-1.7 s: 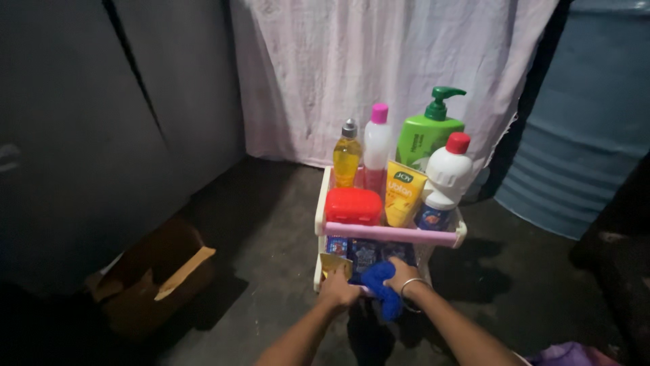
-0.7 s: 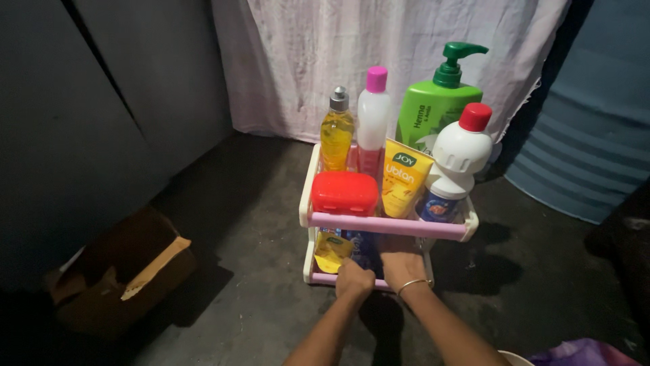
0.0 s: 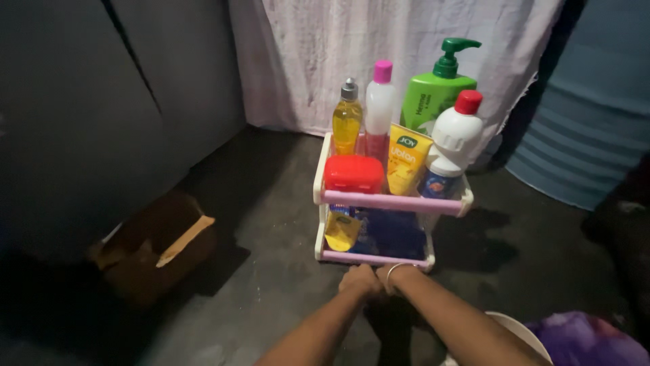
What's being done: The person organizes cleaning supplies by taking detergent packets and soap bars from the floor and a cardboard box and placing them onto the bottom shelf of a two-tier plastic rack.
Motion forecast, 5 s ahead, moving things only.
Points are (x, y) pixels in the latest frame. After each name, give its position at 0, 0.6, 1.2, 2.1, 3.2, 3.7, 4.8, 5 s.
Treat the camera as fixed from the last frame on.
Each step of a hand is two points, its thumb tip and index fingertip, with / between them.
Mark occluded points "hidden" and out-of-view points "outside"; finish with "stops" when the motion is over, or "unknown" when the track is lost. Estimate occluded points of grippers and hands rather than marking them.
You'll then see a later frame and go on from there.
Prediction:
green tube: hidden outside outside (368, 176) (468, 171) (509, 145) (406, 239) (382, 230)
left hand: (384, 291)/(368, 278) outside outside/(390, 351) (365, 180)/(344, 153) (387, 197)/(387, 192) (439, 194)/(439, 183) (360, 255)/(359, 244) (352, 250)/(351, 238)
right hand: (386, 293)/(375, 280) outside (401, 364)/(392, 346) (380, 186)/(383, 179) (484, 154)/(486, 137) (523, 133)/(537, 131) (415, 236)/(411, 221) (391, 224)/(390, 210)

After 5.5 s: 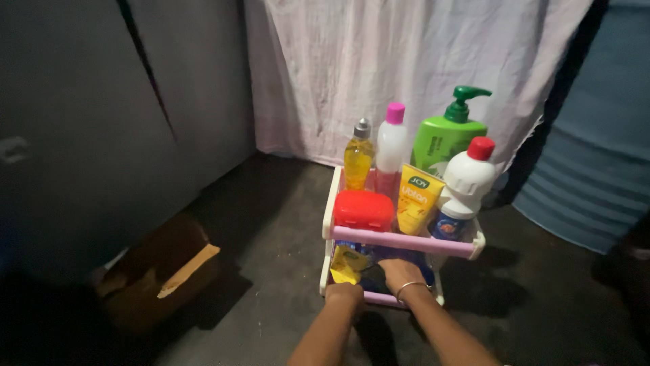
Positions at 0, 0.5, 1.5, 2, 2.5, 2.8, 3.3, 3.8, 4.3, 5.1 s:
green tube: (378, 277) (365, 282) (377, 289) (384, 293) stops
small dark-edged shiny packet: hidden hidden hidden hidden outside outside outside (367, 293) (421, 221) (521, 214)
left hand: (359, 304)/(354, 299) (349, 303)/(350, 292) (376, 302)/(372, 299) outside outside outside outside (365, 263)/(350, 251) (370, 208)/(360, 201) (435, 223)/(422, 219)
right hand: (387, 272)/(380, 267) (375, 278)/(373, 277) (387, 300)/(382, 290) outside outside outside outside (375, 266)/(373, 260) (430, 216)/(432, 205) (521, 215)/(533, 211)

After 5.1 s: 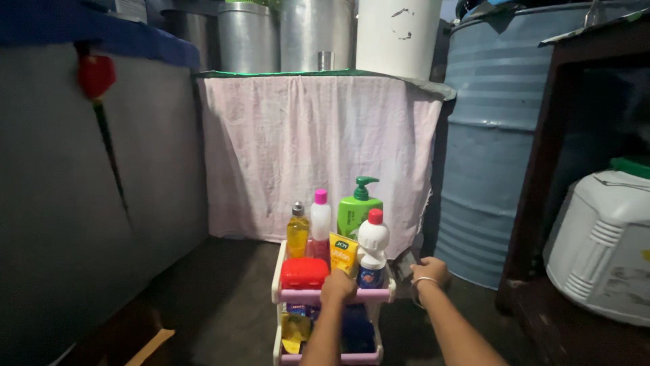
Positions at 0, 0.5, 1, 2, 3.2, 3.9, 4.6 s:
small dark-edged shiny packet: (407, 264) (395, 247) (390, 256) hidden hidden hidden hidden
left hand: (352, 280)/(344, 279) (349, 293)/(345, 290) (350, 294)/(347, 292) (363, 306)/(359, 293) outside outside outside
right hand: (412, 266)/(420, 262) (396, 254)/(399, 246) (394, 261)/(395, 253) (387, 303)/(393, 298) outside outside outside

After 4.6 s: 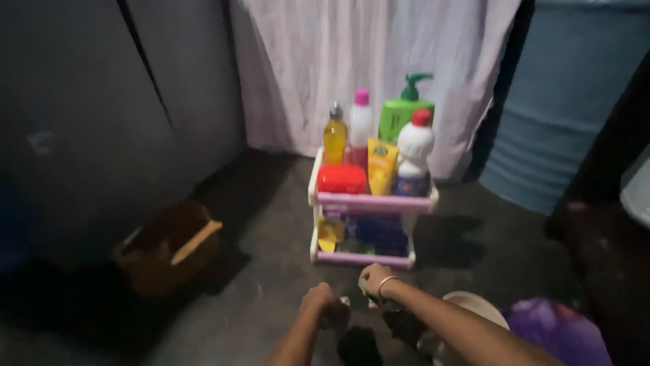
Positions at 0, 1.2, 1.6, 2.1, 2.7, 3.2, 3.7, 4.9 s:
white soap piece: (344, 302) (344, 193) (377, 198) hidden hidden (377, 236) (384, 209) hidden
small clear bottle: (370, 299) (391, 187) (432, 179) (423, 210) (391, 249) stops
small green soap piece: (363, 285) hidden hidden hidden hidden (399, 247) (396, 215) hidden
left hand: (345, 311)/(328, 303) (340, 182)/(339, 182) (378, 189)/(373, 189) (371, 211)/(369, 211) (372, 240)/(367, 238) (375, 229)/(367, 231) (376, 199)/(365, 200) (308, 160)/(311, 157)
right hand: (363, 283)/(361, 287) (397, 173)/(392, 183) (440, 174)/(438, 173) (431, 200)/(430, 201) (406, 240)/(411, 246) (385, 233)/(387, 241) (379, 200)/(377, 207) (314, 142)/(323, 142)

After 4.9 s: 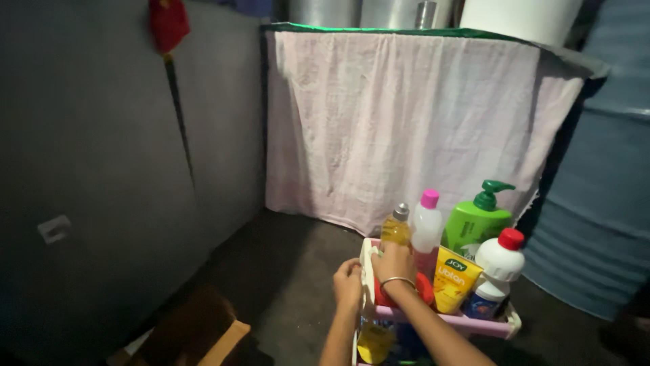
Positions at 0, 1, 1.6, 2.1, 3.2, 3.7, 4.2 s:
yellow Joy Ubtan tube: (454, 281) (454, 281) (454, 281) (454, 281) (454, 281) (448, 281) (441, 281)
left hand: (358, 267)/(360, 260) (400, 313)/(408, 284) (413, 306)/(416, 279) (414, 310)/(414, 287) (436, 323)/(435, 300) (422, 295)/(413, 270) (403, 308)/(388, 273)
right hand: (371, 250)/(381, 249) (434, 309)/(448, 304) (470, 301)/(467, 303) (460, 314)/(461, 307) (454, 322)/(458, 324) (464, 273)/(464, 263) (450, 257)/(449, 256)

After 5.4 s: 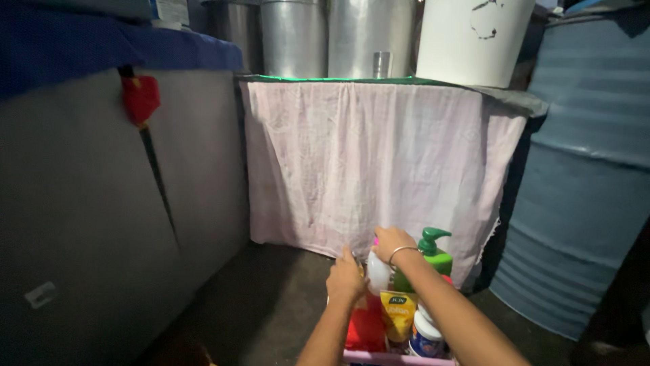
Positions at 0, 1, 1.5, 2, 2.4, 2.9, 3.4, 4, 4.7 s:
left hand: (368, 280)/(346, 249) (362, 278)/(350, 254) (361, 274)/(342, 253) (366, 283)/(343, 256) (373, 277)/(347, 245) (371, 290)/(336, 263) (357, 327)/(333, 305) (370, 336)/(335, 308) outside
right hand: (369, 249)/(379, 237) (381, 259)/(371, 247) (387, 275)/(362, 257) (387, 273)/(367, 248) (446, 247)/(465, 238) (456, 257)/(466, 254) (454, 337)/(446, 343) (453, 339)/(453, 352) outside

